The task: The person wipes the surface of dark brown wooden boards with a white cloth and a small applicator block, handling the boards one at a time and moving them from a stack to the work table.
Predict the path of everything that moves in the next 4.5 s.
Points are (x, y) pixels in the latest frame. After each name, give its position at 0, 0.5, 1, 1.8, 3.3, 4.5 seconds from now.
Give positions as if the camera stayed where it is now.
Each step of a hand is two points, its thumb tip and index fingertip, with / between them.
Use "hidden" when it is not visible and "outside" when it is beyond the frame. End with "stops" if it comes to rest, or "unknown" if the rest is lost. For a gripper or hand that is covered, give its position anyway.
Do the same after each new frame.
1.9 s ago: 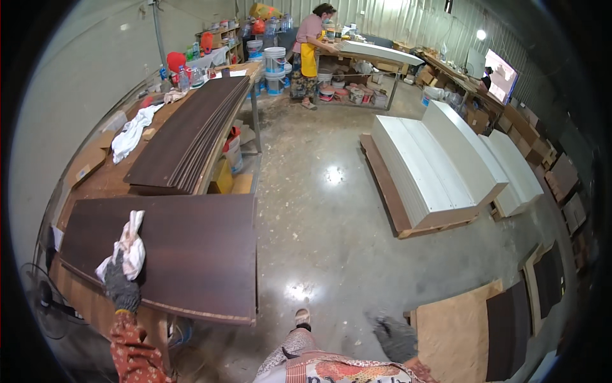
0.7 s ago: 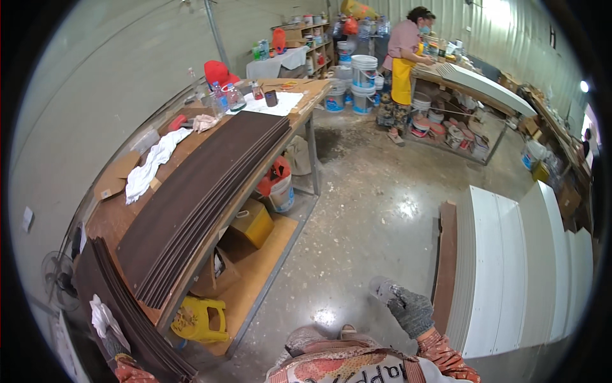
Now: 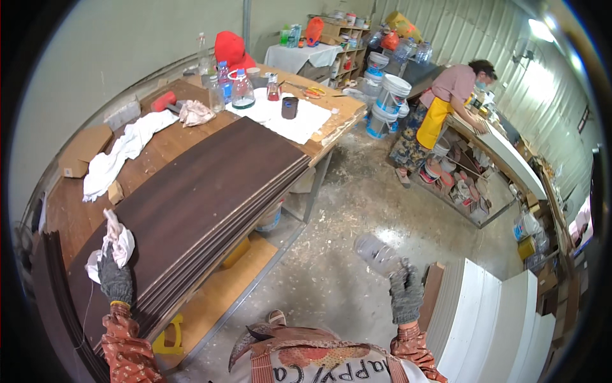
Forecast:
stained white wiping cloth: (114, 244) (106, 252) (121, 249) (183, 162) (85, 312) (80, 258)
clear plastic bottle: (379, 256) (298, 105) (258, 102) (258, 102) hidden hidden
left hand: (118, 258)/(108, 244) (117, 262)/(101, 257) (137, 257)/(116, 256) (204, 173)/(189, 162) (103, 319)/(86, 314) (95, 264)/(81, 250)
right hand: (393, 275)/(402, 263) (324, 129)/(329, 119) (252, 136)/(250, 125) (265, 131)/(260, 125) (218, 180)/(214, 164) (127, 237)/(119, 226)

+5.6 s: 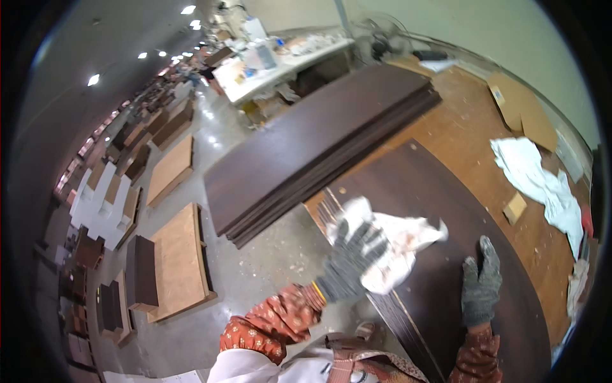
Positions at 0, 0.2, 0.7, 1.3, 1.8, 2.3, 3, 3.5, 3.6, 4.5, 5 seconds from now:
stained white wiping cloth: (388, 241) (340, 169) (313, 159) (337, 163) (417, 183) (434, 133) (497, 250) (414, 156) (463, 179) hidden (547, 349)
left hand: (374, 266)/(384, 237) (332, 192)/(328, 171) (311, 190)/(306, 178) (333, 178)/(329, 170) (398, 187)/(408, 165) (428, 157)/(424, 147) (348, 241)/(349, 219) (351, 233)/(359, 215) (351, 231)/(361, 213) (391, 290)/(405, 273) (442, 345)/(461, 327)
right hand: (472, 259)/(485, 239) (468, 253)/(482, 233) (467, 259)/(483, 240) (465, 257)/(480, 237) (465, 263)/(480, 244) (467, 265)/(485, 244) (472, 267)/(492, 239) (387, 169)/(403, 148) (433, 182)/(452, 166) outside (536, 350)/(551, 336)

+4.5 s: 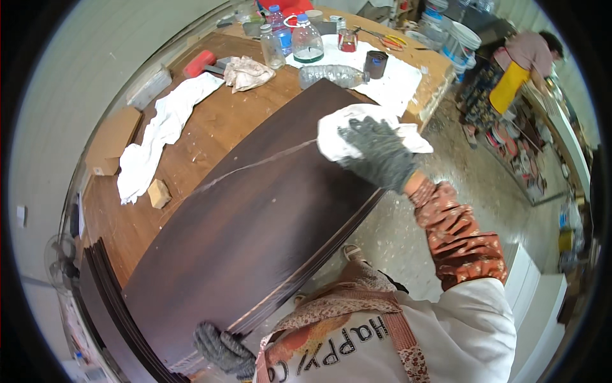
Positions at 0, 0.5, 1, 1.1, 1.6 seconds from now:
stained white wiping cloth: (361, 132) (305, 97) (237, 108) stops
left hand: (221, 335)/(204, 327) (266, 280)/(248, 261) (265, 275)/(245, 259) (266, 272)/(246, 258) (274, 268)/(249, 250)
right hand: (344, 168)/(340, 136) (300, 120)/(288, 100) (260, 84)/(246, 66) (311, 72)/(298, 54) (360, 81)/(353, 59)

